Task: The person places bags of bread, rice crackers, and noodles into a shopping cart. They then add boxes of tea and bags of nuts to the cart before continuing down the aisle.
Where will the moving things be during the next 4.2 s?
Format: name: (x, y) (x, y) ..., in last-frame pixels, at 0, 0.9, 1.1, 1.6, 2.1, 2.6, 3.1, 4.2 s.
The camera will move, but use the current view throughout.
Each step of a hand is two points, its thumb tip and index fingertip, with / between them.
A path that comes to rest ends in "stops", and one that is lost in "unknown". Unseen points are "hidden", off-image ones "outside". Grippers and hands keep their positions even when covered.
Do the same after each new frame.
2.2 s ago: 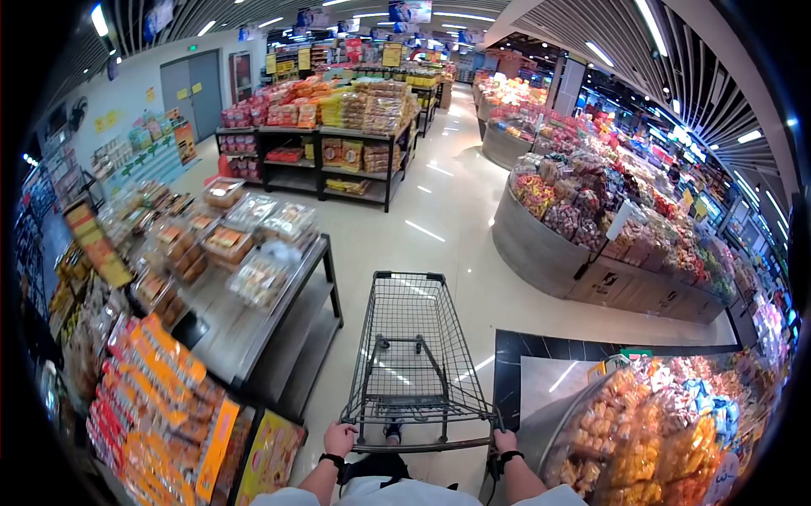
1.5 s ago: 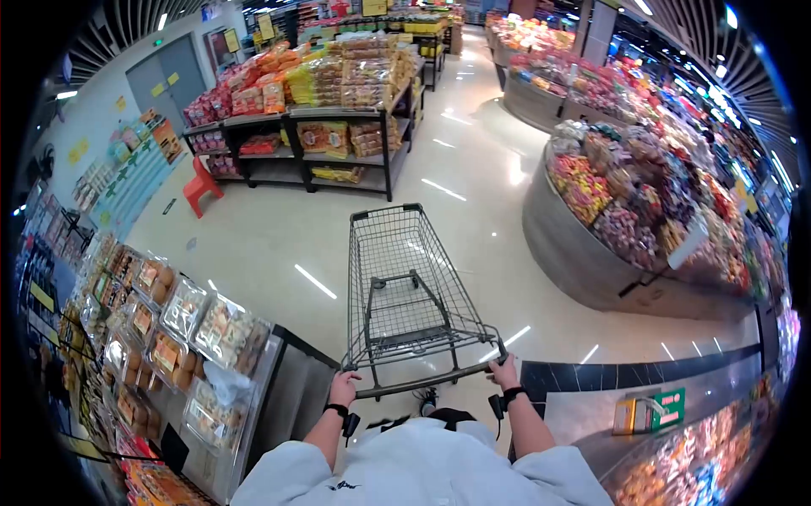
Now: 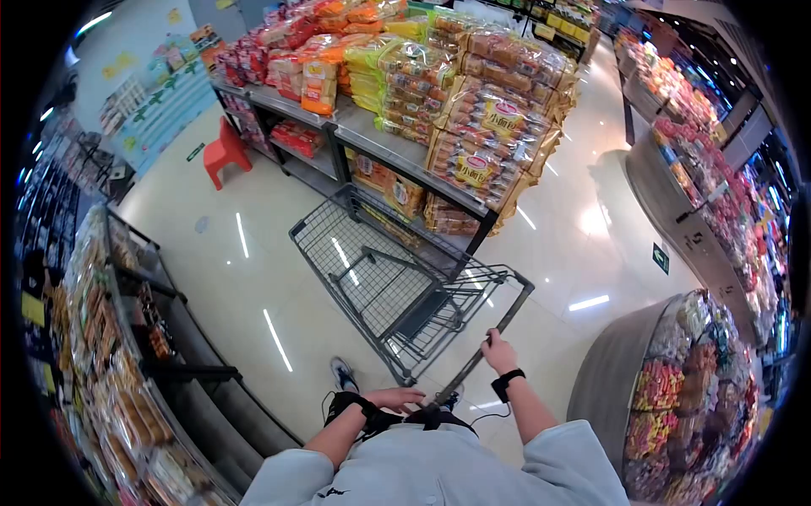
metal shopping cart: (399, 285) (391, 270) (387, 272) (402, 269) stops
gold bag of bread rolls: (497, 118) (497, 118) (497, 118) (498, 124) (500, 136) (456, 175) (445, 190) (358, 213)
gold bag of bread rolls: (478, 168) (478, 168) (478, 168) (478, 168) (478, 168) (478, 168) (485, 162) (424, 217)
left hand: (421, 394)/(423, 392) (318, 273)/(320, 261) (326, 231)/(328, 229) (404, 141)/(410, 137) (439, 142)/(443, 132) (440, 128)/(443, 126) (433, 147)/(448, 126) (351, 194)/(366, 194)
right hand: (484, 338)/(490, 329) (478, 233)/(485, 223) (479, 136)/(487, 118) (487, 115)/(501, 92) (496, 105)/(495, 106) (461, 151)/(459, 152) (456, 161)/(473, 137) (423, 228)/(442, 228)

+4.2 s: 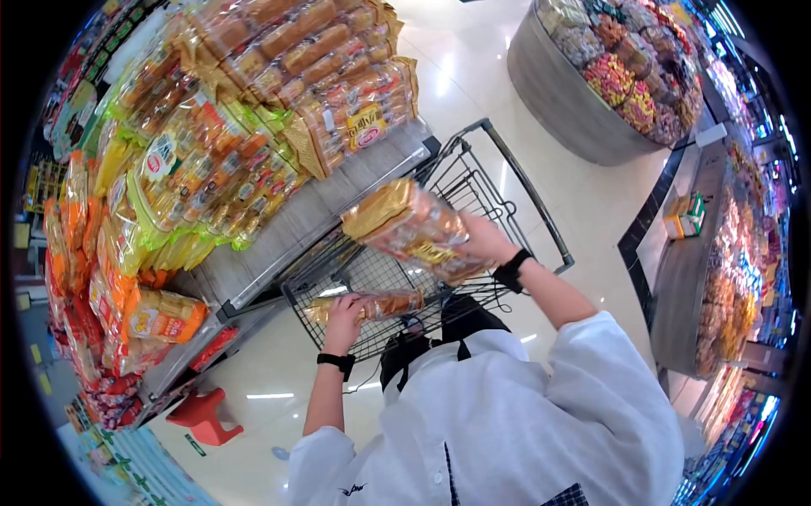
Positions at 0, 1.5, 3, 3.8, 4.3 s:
metal shopping cart: (418, 259) (418, 259) (413, 272) (483, 298) (517, 330)
gold bag of bread rolls: (367, 306) hidden (414, 273) stops
gold bag of bread rolls: (416, 231) (434, 252) (442, 261) stops
left hand: (360, 317)/(367, 297) (422, 257)/(415, 240) (396, 363)/(390, 345) (488, 329)/(476, 319) (576, 302)/(586, 299)
right hand: (456, 245)/(461, 221) (432, 260)/(443, 250) (506, 360)/(502, 346) (614, 372)/(614, 366) (616, 372)/(615, 354)

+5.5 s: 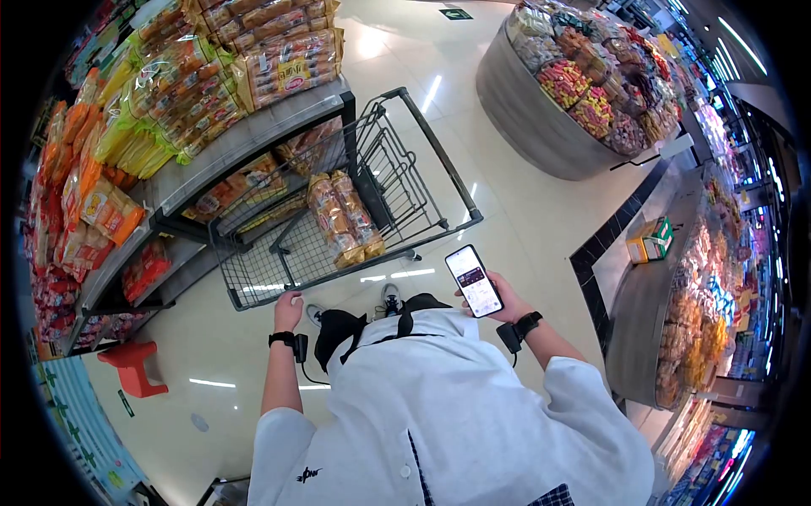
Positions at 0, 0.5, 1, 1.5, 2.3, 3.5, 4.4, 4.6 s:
metal shopping cart: (342, 215) (331, 216) (313, 222) (304, 236) (266, 254) stops
pair of green-edged bread bags: (171, 76) (171, 76) (171, 76) (171, 76) (171, 76) (127, 91) (120, 224) (115, 242)
left hand: (299, 296)/(298, 290) (275, 309)/(270, 292) (262, 319)/(256, 304) (258, 344)/(244, 336) (155, 246)/(158, 243) (102, 120)/(109, 114) (111, 262)/(118, 261) (122, 291)/(116, 294)
right hand: (486, 266)/(463, 276) (414, 338)/(412, 326) (426, 353)/(422, 338) (401, 331)/(393, 315) (283, 221)/(279, 218) (210, 81)/(219, 94) (212, 212)/(216, 215) (204, 170)/(199, 196)

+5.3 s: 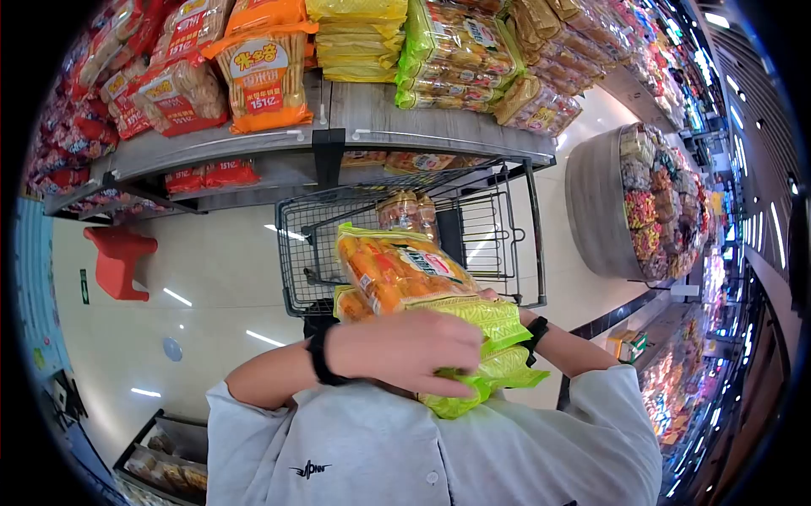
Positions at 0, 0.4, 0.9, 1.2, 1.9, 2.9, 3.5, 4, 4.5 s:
pair of green-edged bread bags: (424, 304) (410, 255) (362, 239) (377, 235) (378, 247) (383, 252) stops
left hand: (464, 385)/(460, 367) (347, 209)/(361, 225) (363, 255)/(357, 252) (378, 244)/(356, 241) (365, 253)/(350, 248) (345, 294)/(337, 292) (342, 333)/(327, 318) (294, 343)/(282, 331) (210, 311)/(213, 303)
right hand: (473, 289)/(452, 297) (453, 235)/(432, 238) (390, 277)/(395, 255) (387, 271)/(392, 267) (398, 250)/(411, 246) (483, 281)/(483, 281) (527, 299)/(545, 286) (513, 306)/(530, 289) (442, 375)/(450, 366)

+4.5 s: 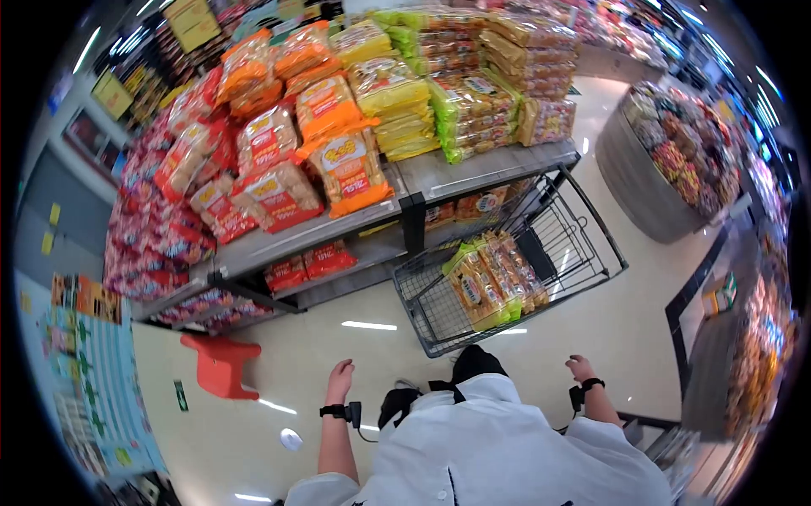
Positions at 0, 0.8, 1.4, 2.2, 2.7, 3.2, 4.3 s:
pair of yellow bread bags: (387, 86) (387, 86) (380, 83) (370, 69) (422, 130) (488, 265) (489, 254)
left hand: (348, 362)/(348, 357) (376, 133)/(364, 120) (362, 122)/(352, 107) (364, 129)/(366, 117) (391, 167)/(419, 170) (447, 262)/(458, 251) (444, 261)/(445, 245)
right hand: (566, 361)/(570, 353) (459, 118)/(471, 99) (410, 74)/(410, 84) (387, 56)/(405, 59) (453, 116)/(469, 112) (526, 312)/(542, 271) (526, 282)/(532, 264)

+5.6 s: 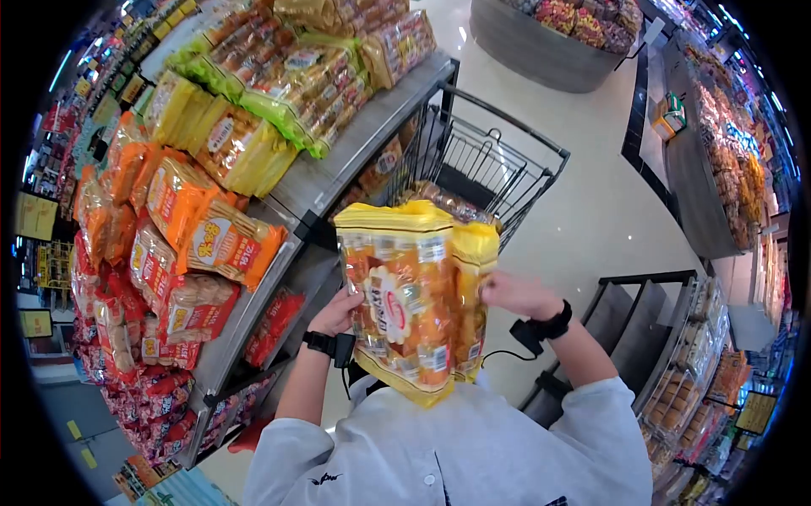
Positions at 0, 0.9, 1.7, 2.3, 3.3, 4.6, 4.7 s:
metal shopping cart: (469, 190) (469, 190) (423, 202) (416, 231) (334, 283) stops
pair of yellow bread bags: (412, 297) (420, 294) (423, 278) (415, 280) stops
left hand: (358, 292)/(373, 277) (402, 302)/(408, 307) (379, 326)/(382, 317) (384, 342)/(382, 329) (239, 296)/(230, 280) (149, 237)/(147, 227) (143, 240)/(144, 228)
right hand: (479, 296)/(455, 266) (392, 256)/(398, 242) (417, 274)/(420, 267) (423, 336)/(424, 326) (236, 218)/(241, 184) (144, 209)/(162, 198) (143, 211)/(161, 203)

